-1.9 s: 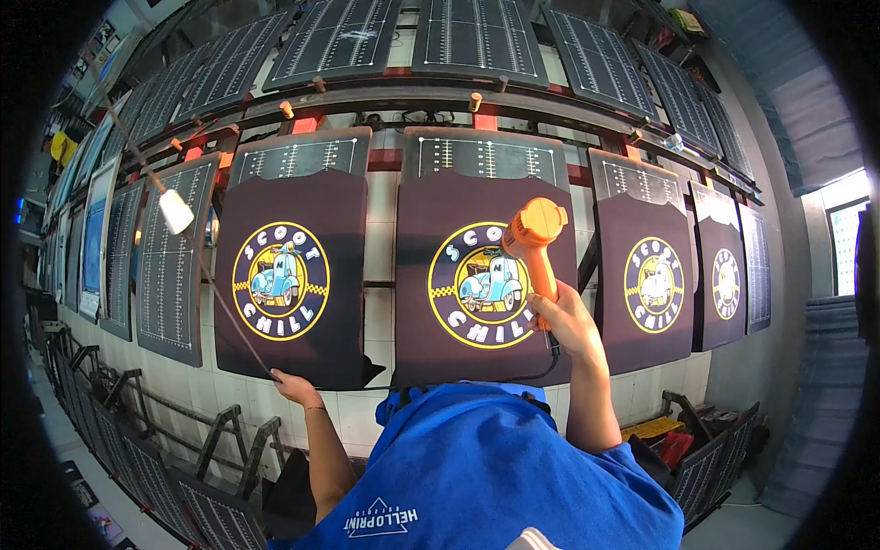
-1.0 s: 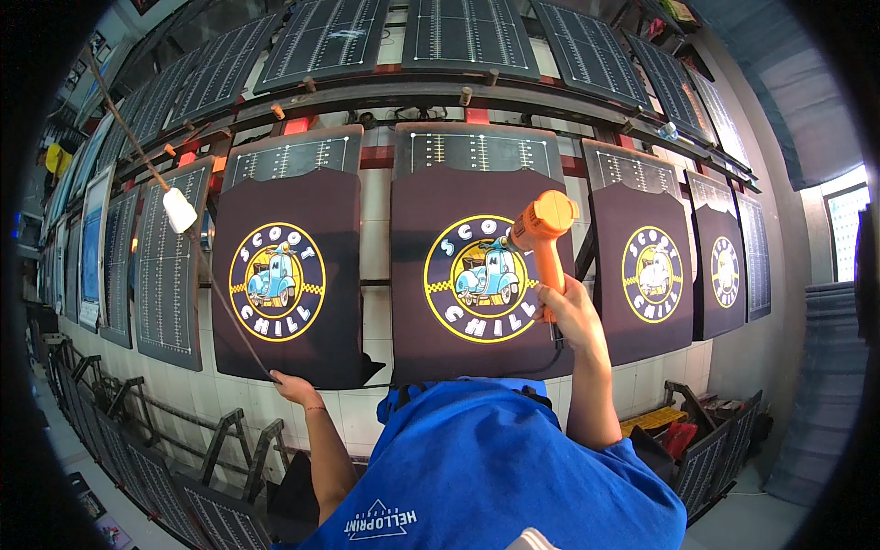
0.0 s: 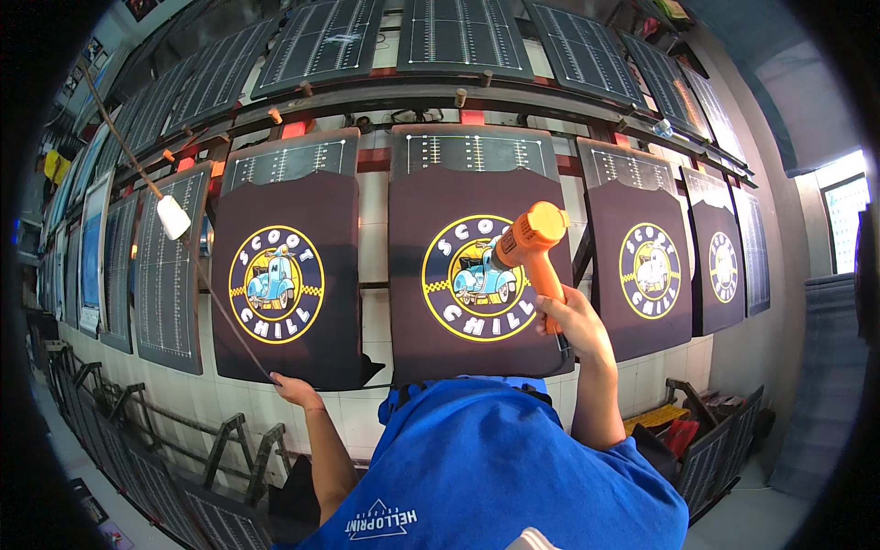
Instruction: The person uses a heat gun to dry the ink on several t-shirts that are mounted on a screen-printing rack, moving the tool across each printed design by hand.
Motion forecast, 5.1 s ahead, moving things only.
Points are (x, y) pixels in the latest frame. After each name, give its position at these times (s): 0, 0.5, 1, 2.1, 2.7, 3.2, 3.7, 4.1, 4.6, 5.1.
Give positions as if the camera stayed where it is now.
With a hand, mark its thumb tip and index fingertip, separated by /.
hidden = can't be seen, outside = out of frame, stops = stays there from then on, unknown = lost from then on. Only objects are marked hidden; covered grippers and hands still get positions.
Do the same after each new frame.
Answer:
orange heat gun: (533, 249) (542, 265) (535, 283) (549, 302) (541, 302) (522, 266) (495, 253) (484, 251) (477, 270) (481, 285)
black power cord with white plug: (238, 337) (235, 342) (239, 332) (214, 329) (220, 327) stops
left hand: (270, 373)/(277, 375) (269, 371)/(276, 371) (268, 365)/(277, 371) (236, 360)/(229, 376) (242, 356)/(229, 378) stops
right hand: (538, 297)/(537, 299) (541, 316)/(541, 320) (535, 334)/(533, 335) (539, 352)/(539, 351) (531, 353)/(530, 354) (521, 313)/(519, 316) (497, 305)/(499, 306) (489, 302)/(490, 302) (486, 323)/(489, 323) (486, 340)/(490, 341)

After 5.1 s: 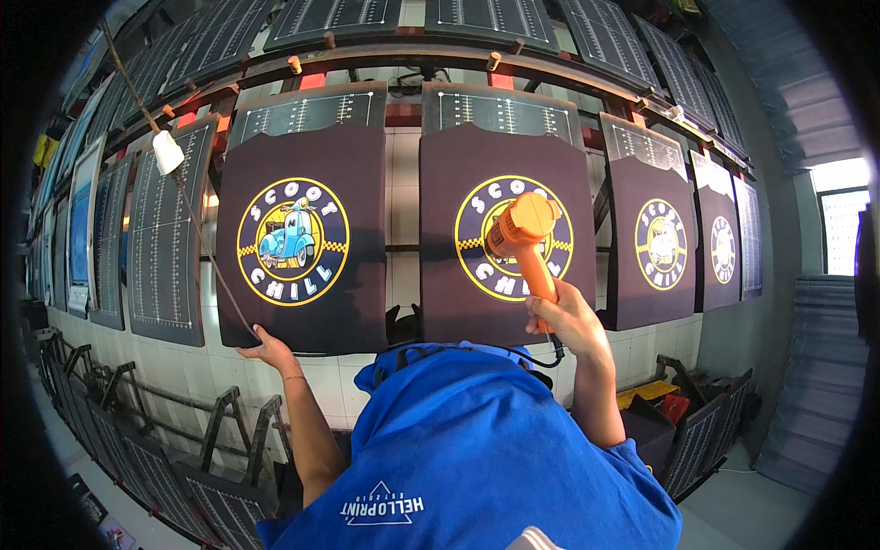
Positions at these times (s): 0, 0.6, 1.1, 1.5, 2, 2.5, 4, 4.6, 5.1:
orange heat gun: (527, 242) (536, 254) (542, 257) (549, 260) (579, 262) (553, 243) (570, 202) (557, 200) (448, 218)
black power cord with white plug: (230, 296) (230, 294) (230, 294) (229, 293) (228, 294) (231, 300) (221, 296) (224, 351) (188, 335)
left hand: (256, 325)/(238, 347) (256, 325)/(237, 348) (255, 325)/(236, 348) (255, 325)/(237, 348) (254, 325)/(237, 348) (253, 325)/(237, 347) (249, 329)/(233, 346) (255, 370)/(247, 372) (199, 349)/(194, 351)
right hand: (532, 297)/(532, 298) (540, 311)/(539, 306) (543, 314)/(542, 309) (549, 314)/(547, 312) (571, 309)/(570, 309) (556, 294)/(552, 295) (562, 248)/(558, 250) (554, 245)/(549, 247) (442, 276)/(442, 275)

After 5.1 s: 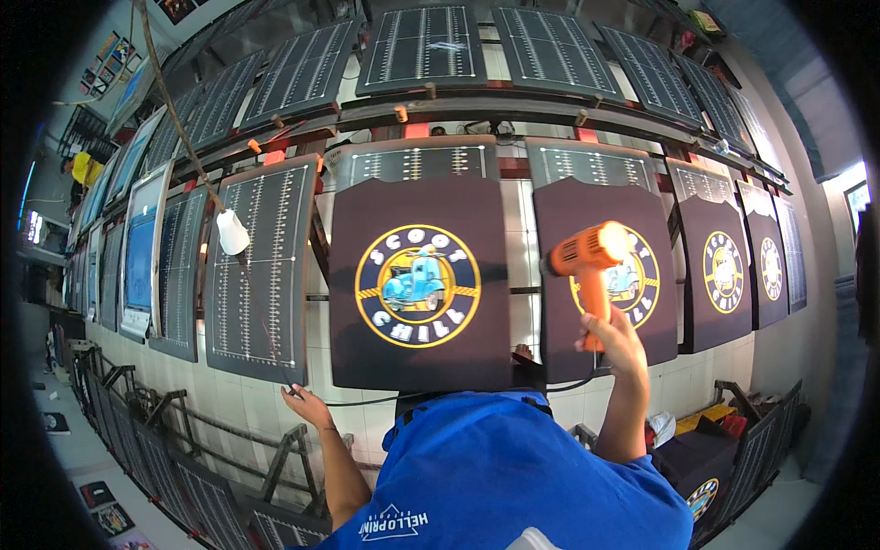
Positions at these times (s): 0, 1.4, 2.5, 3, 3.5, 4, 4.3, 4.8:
orange heat gun: (590, 265) (408, 232) (432, 229) (432, 230) (439, 237) (445, 242) (421, 247) (430, 247)
black power cord with white plug: (279, 368) (254, 333) stops
left hand: (293, 383)/(283, 385) (259, 356)/(252, 370) stops
right hand: (588, 313)/(584, 313) (413, 278)/(420, 284) (435, 275)/(441, 279) (435, 276)/(441, 280) (440, 284)/(447, 289) (444, 289)/(451, 294) (427, 292)/(434, 298) (433, 294)/(441, 299)

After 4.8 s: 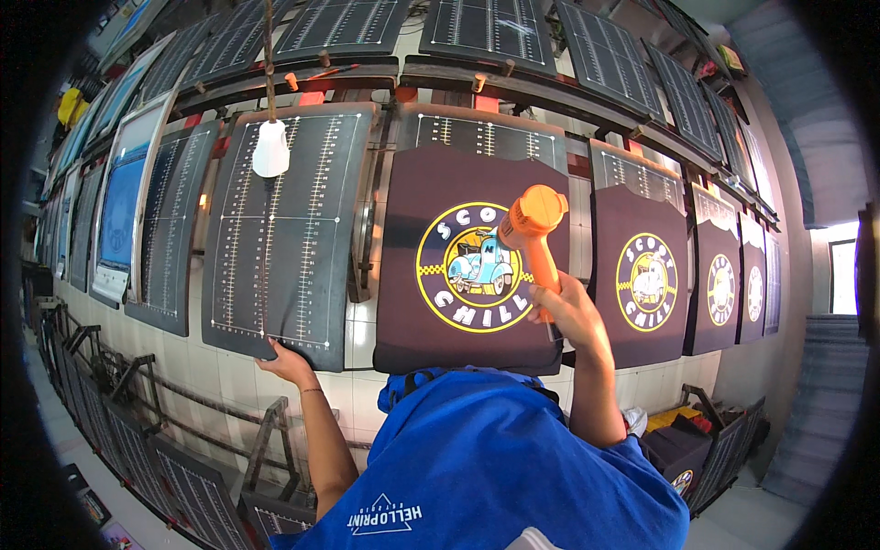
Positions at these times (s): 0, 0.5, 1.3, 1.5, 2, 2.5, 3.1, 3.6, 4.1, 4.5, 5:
orange heat gun: (532, 235) (534, 246) (534, 253) (540, 255) (546, 264) (527, 265) (529, 277) (543, 278) (540, 292) (547, 298) (530, 297)
black power cord with white plug: (265, 313) (264, 313) (263, 312) (261, 312) (266, 311) (223, 310) (191, 292) (199, 286) stops
right hand: (535, 285)/(534, 289) (541, 297)/(539, 298) (544, 305)/(541, 306) (547, 307)/(544, 308) (547, 313)/(544, 316) (525, 317)/(525, 320) (522, 327)/(520, 329) (530, 325)/(528, 327) (533, 344)/(531, 341) (533, 349)/(533, 348) (522, 349)/(522, 347)

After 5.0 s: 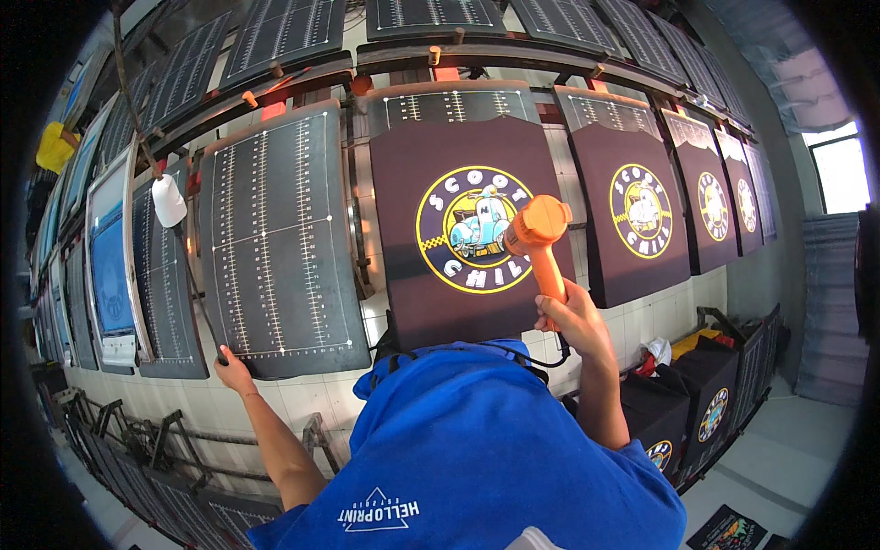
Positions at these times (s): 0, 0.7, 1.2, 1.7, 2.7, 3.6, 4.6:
orange heat gun: (538, 245) (542, 233) (524, 244) (521, 240) (494, 241) (472, 223) (476, 218)
black power cord with white plug: (209, 327) (210, 327) (211, 327) (212, 327) (208, 337) (157, 397) (190, 182)
right hand: (542, 296)/(542, 295) (548, 281)/(546, 283) (536, 294)/(534, 296) (529, 293)/(528, 293) (510, 295)/(510, 295) (497, 271)/(497, 274) (503, 268)/(505, 271)

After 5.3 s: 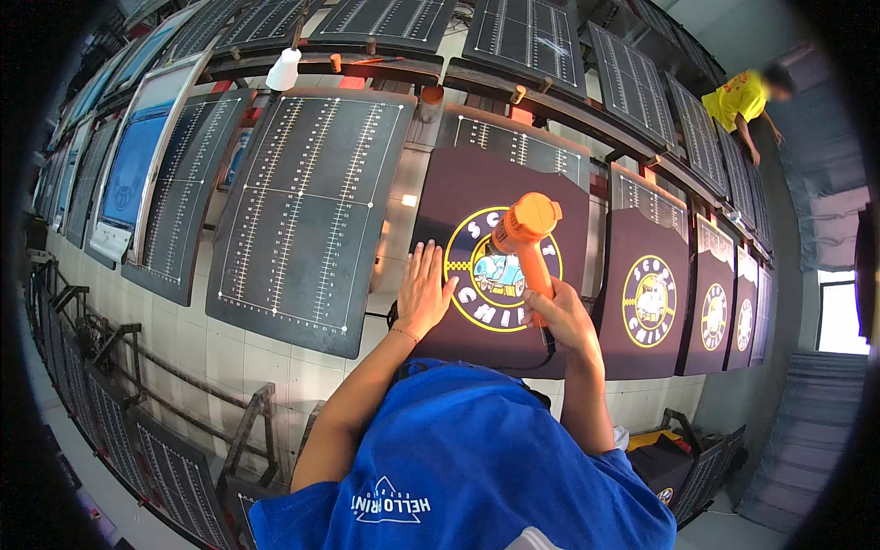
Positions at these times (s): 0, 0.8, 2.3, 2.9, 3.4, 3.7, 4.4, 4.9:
orange heat gun: (527, 241) (542, 250) (568, 242) (543, 260) (528, 286) (543, 290) (569, 300) (559, 283)
right hand: (529, 292)/(528, 296) (541, 300)/(539, 302) (561, 283)/(554, 285) (543, 314)/(538, 313) (529, 343)/(529, 342) (545, 344)/(541, 339) (558, 349)/(557, 348) (555, 332)/(552, 332)

